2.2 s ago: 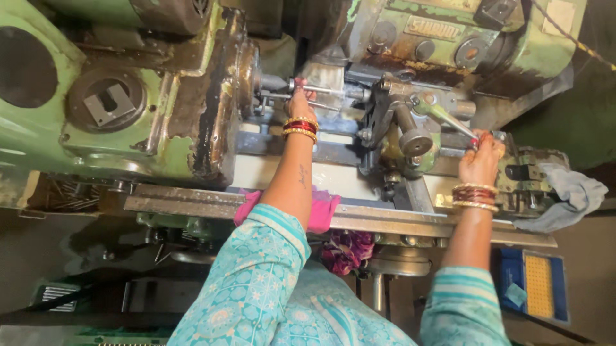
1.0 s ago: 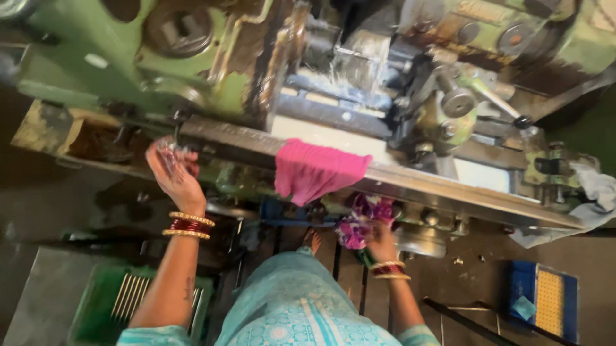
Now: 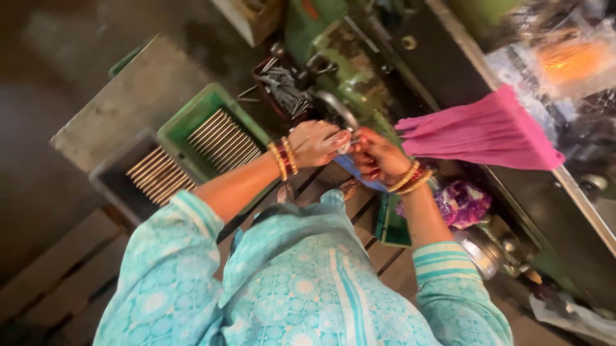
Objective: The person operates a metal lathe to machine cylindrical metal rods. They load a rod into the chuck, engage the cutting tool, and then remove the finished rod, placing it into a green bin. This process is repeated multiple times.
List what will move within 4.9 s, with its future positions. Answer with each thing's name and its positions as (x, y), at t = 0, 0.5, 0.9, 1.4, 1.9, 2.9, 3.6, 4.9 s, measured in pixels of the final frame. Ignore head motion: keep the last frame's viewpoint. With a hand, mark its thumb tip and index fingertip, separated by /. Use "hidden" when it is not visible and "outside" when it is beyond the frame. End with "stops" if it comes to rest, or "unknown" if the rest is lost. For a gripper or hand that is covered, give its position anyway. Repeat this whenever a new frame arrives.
steel rod: (318, 137) (348, 150) (361, 156) (284, 169) (289, 173) (289, 173) (289, 173) hidden
steel rod: hidden hidden hidden hidden hidden (240, 208) (362, 137) (371, 125)
small metal driving collar: (345, 143) (367, 132) (396, 138) (425, 143) (450, 152) (427, 155) (388, 134) (391, 128)
left hand: (342, 144)/(348, 128) (376, 136)/(361, 126) (377, 159)/(380, 157) (283, 169)/(288, 169) (228, 219)/(227, 220) (248, 204)/(247, 203) (367, 146)/(378, 119) (412, 135)/(396, 130)
right hand: (358, 141)/(357, 145) (385, 136)/(382, 134) (420, 143)/(415, 144) (433, 148)/(430, 154) (457, 158)/(452, 162) (436, 163)/(434, 168) (399, 143)/(391, 151) (398, 137)/(377, 139)

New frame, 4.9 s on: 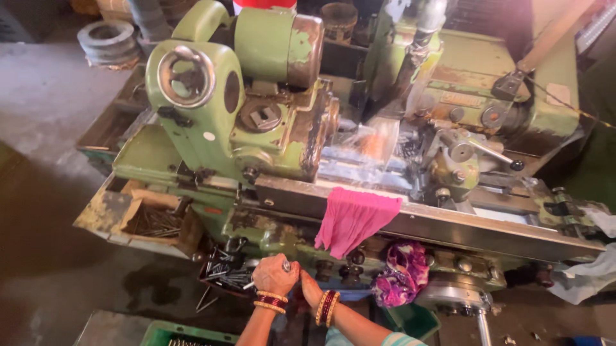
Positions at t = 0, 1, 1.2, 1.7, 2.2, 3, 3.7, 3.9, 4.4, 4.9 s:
steel rod: hidden hidden hidden hidden (391, 120) (378, 144) (380, 138) stops
steel rod: (264, 277) hidden hidden (254, 302) (365, 198) (383, 160) (387, 150) stops
small metal driving collar: (287, 266) hidden hidden (254, 302) (366, 198) (371, 146) (372, 138) stops
tailstock lever with black knob: (489, 152) (489, 152) (489, 152) (489, 152) (489, 152) (466, 154) stops
left hand: (297, 263)/(284, 268) (257, 293)/(246, 300) (258, 295)/(246, 304) (270, 287)/(257, 299) (382, 189)/(367, 194) (376, 143)/(375, 147) (378, 135)/(378, 138) stops
right hand: (301, 267)/(289, 279) (402, 290)/(397, 290) (403, 296)/(397, 296) (355, 273)/(350, 275) (445, 202)/(442, 196) (491, 173)/(488, 162) stops

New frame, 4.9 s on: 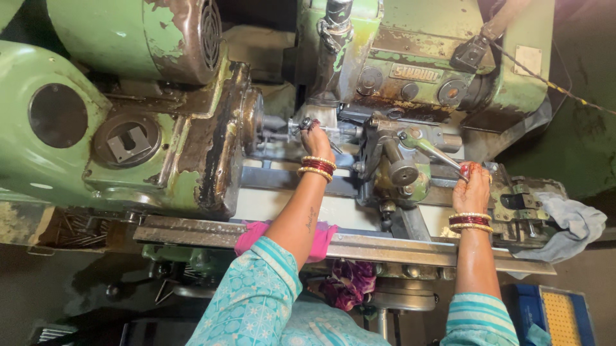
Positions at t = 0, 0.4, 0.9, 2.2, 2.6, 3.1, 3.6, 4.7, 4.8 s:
steel rod: (318, 128) (317, 128) (318, 130) (317, 142) (309, 134) (250, 197) (161, 294) (165, 339) (180, 334)
steel rod: (328, 141) (327, 141) (325, 138) (316, 129) (317, 119) (323, 124) hidden hidden hidden
small metal driving collar: (307, 123) (307, 123) (305, 123) (294, 126) (284, 115) (300, 122) hidden hidden hidden
small metal driving collar: (291, 127) (291, 127) (293, 128) hidden hidden hidden (164, 281) (180, 344) (188, 329)
tailstock lever with black knob: (434, 151) (433, 152) (436, 155) (434, 155) (451, 150) stops
left hand: (314, 121)/(315, 121) (314, 122)/(315, 123) (312, 118)/(315, 127) (299, 119)/(302, 121) (299, 113)/(300, 119) (343, 163)/(323, 141) (176, 270)/(165, 272) (190, 341)/(183, 334) (196, 329)/(183, 323)
right hand: (467, 183)/(463, 167) (467, 180)/(463, 166) (466, 173)/(461, 175) (458, 178)/(462, 169) (579, 231)/(592, 214) (462, 264)/(461, 264) (305, 289)/(302, 285) (212, 325)/(211, 329) (223, 307)/(222, 310)

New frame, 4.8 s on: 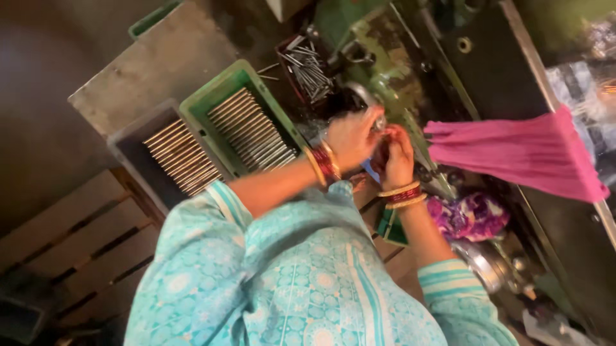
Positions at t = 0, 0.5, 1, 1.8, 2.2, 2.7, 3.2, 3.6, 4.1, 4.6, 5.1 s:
steel rod: (352, 121) (283, 170) (291, 181) (291, 181) hidden hidden hidden hidden hidden hidden hidden
steel rod: hidden hidden hidden (220, 195) (329, 137) (361, 156) (373, 130) (374, 154) (343, 131) (297, 124) (303, 131)
small metal driving collar: (378, 123) (457, 149) (466, 174) (451, 180) (394, 140) (379, 128) (395, 136) (378, 177) (344, 130) (297, 124) (303, 131)
left hand: (381, 130)/(377, 115) (282, 168)/(287, 159) (226, 196)/(223, 197) (225, 187)/(225, 192) (333, 135)/(341, 125) (385, 137)/(391, 125) (410, 147)/(401, 134) (398, 181)/(392, 173) (363, 133)/(341, 132) (322, 120)/(299, 128) (326, 126)/(302, 135)
right hand: (389, 135)/(386, 136) (460, 166)/(463, 166) (466, 187)/(468, 189) (456, 191)/(453, 193) (405, 152)/(397, 157) (399, 145)/(397, 140) (397, 143)/(385, 154) (372, 168)/(370, 189) (441, 204)/(441, 198) (453, 253)/(452, 254) (443, 238)/(444, 236)

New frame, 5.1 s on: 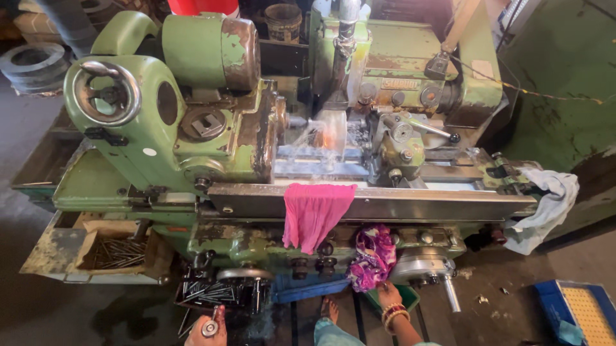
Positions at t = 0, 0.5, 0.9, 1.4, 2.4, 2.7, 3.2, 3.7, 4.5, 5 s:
steel rod: hidden hidden (322, 126) (325, 131) (329, 138) stops
steel rod: (210, 329) (221, 320) (262, 269) (332, 127) (345, 136) (344, 133) (344, 133) (341, 132) (341, 133) (337, 136)
small metal driving collar: (210, 329) (221, 321) (261, 271) (332, 128) (330, 125) stops
tailstock lever with black knob: (430, 129) (430, 129) (430, 129) (430, 129) (416, 135) stops
left hand: (222, 307)/(213, 331) (233, 304)/(221, 323) (273, 268)/(260, 279) (342, 133)/(329, 142) (331, 130)/(333, 133) (331, 129)/(331, 132) (330, 129)/(331, 132) (330, 127)/(330, 130) (330, 128)/(329, 132) (331, 131)/(332, 136)
right hand: (376, 278)/(379, 274) (370, 287)/(368, 283) (342, 258)/(339, 256) (442, 143)/(443, 142) (439, 149)/(437, 139) stops

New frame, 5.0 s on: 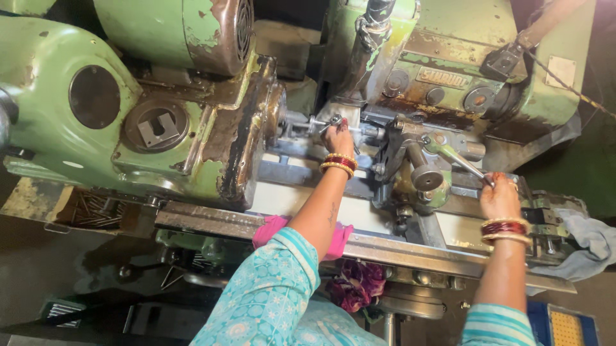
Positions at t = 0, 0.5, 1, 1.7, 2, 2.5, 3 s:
steel rod: (338, 126) (338, 135) (337, 142) (340, 144) (320, 154) (258, 186) (209, 283)
steel rod: (348, 139) (324, 124) (339, 130) (346, 127) (345, 121) (345, 121) hidden
small metal driving collar: (313, 123) hidden hidden hidden hidden (266, 181) (206, 277)
small metal driving collar: (336, 120) (317, 122) (316, 124) (320, 123) (322, 118) (322, 118) hidden
tailstock lever with black knob: (458, 159) (459, 156) (461, 161) (471, 158) stops
left hand: (344, 120)/(345, 126) (327, 119)/(330, 126) (320, 118)/(327, 123) (331, 116)/(332, 120) (367, 158)/(349, 141) (270, 197)/(258, 175) (213, 281)/(199, 274)
right hand: (490, 183)/(491, 173) (486, 182)/(491, 175) (492, 179)/(491, 176) (587, 246)/(594, 235) (548, 283)/(546, 279) (469, 280)/(470, 275) (285, 285)/(283, 283)

